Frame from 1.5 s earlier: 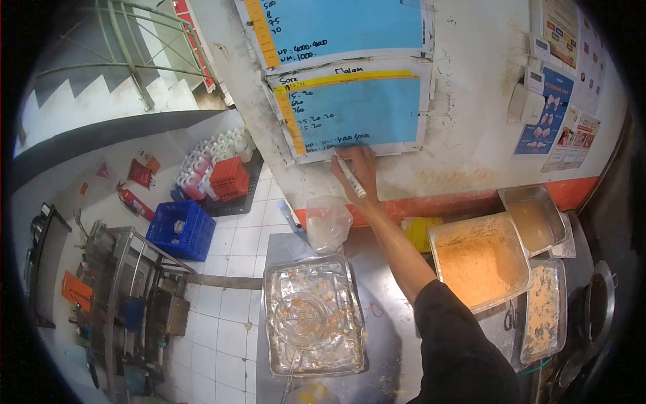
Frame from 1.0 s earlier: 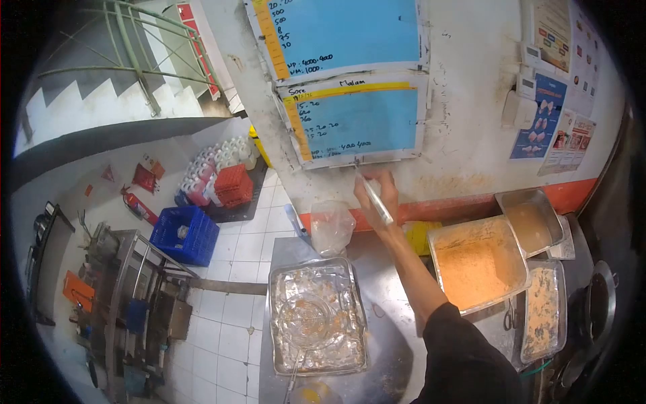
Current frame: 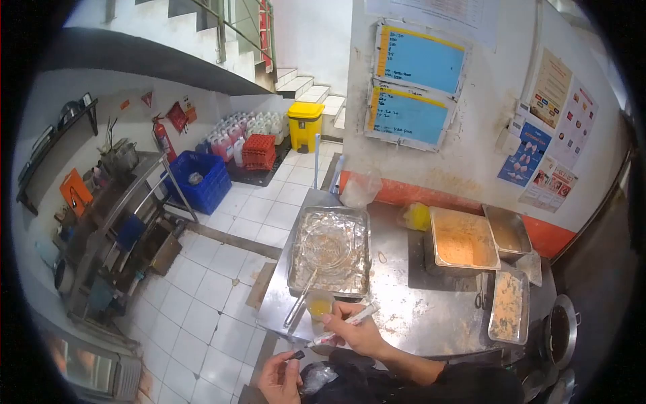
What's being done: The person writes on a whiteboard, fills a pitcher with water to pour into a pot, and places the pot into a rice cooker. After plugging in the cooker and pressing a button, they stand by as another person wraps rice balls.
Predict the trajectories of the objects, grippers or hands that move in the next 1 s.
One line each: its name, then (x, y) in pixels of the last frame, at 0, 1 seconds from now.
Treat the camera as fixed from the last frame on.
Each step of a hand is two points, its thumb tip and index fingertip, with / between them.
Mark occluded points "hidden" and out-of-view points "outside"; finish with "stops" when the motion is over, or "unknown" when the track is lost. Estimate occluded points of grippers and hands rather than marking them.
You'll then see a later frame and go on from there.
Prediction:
white marker pen: (348, 322) (313, 355)
black marker cap: (296, 356) (286, 381)
left hand: (294, 361)/(291, 352) (281, 381)/(283, 376)
right hand: (323, 317)/(337, 331) (285, 361)/(302, 366)

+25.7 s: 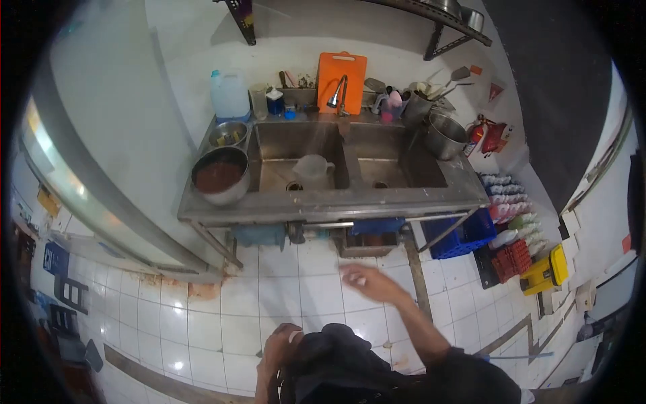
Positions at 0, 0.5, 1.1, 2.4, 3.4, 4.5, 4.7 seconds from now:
translucent plastic pitcher: (312, 169) (312, 169) (312, 169) (317, 154) (369, 81) (351, 49) (347, 47)
left hand: (301, 337)/(300, 332) (288, 253)/(284, 250) (305, 219)/(302, 221) (270, 182)/(271, 181) (349, 103)/(346, 101) (331, 80)/(323, 74) (326, 80)/(315, 72)
right hand: (345, 283)/(339, 269) (345, 122)/(348, 110) (350, 110)/(351, 106) (335, 146)/(334, 149) (421, 68)/(414, 76) (401, 26)/(389, 34) (395, 21)/(389, 33)

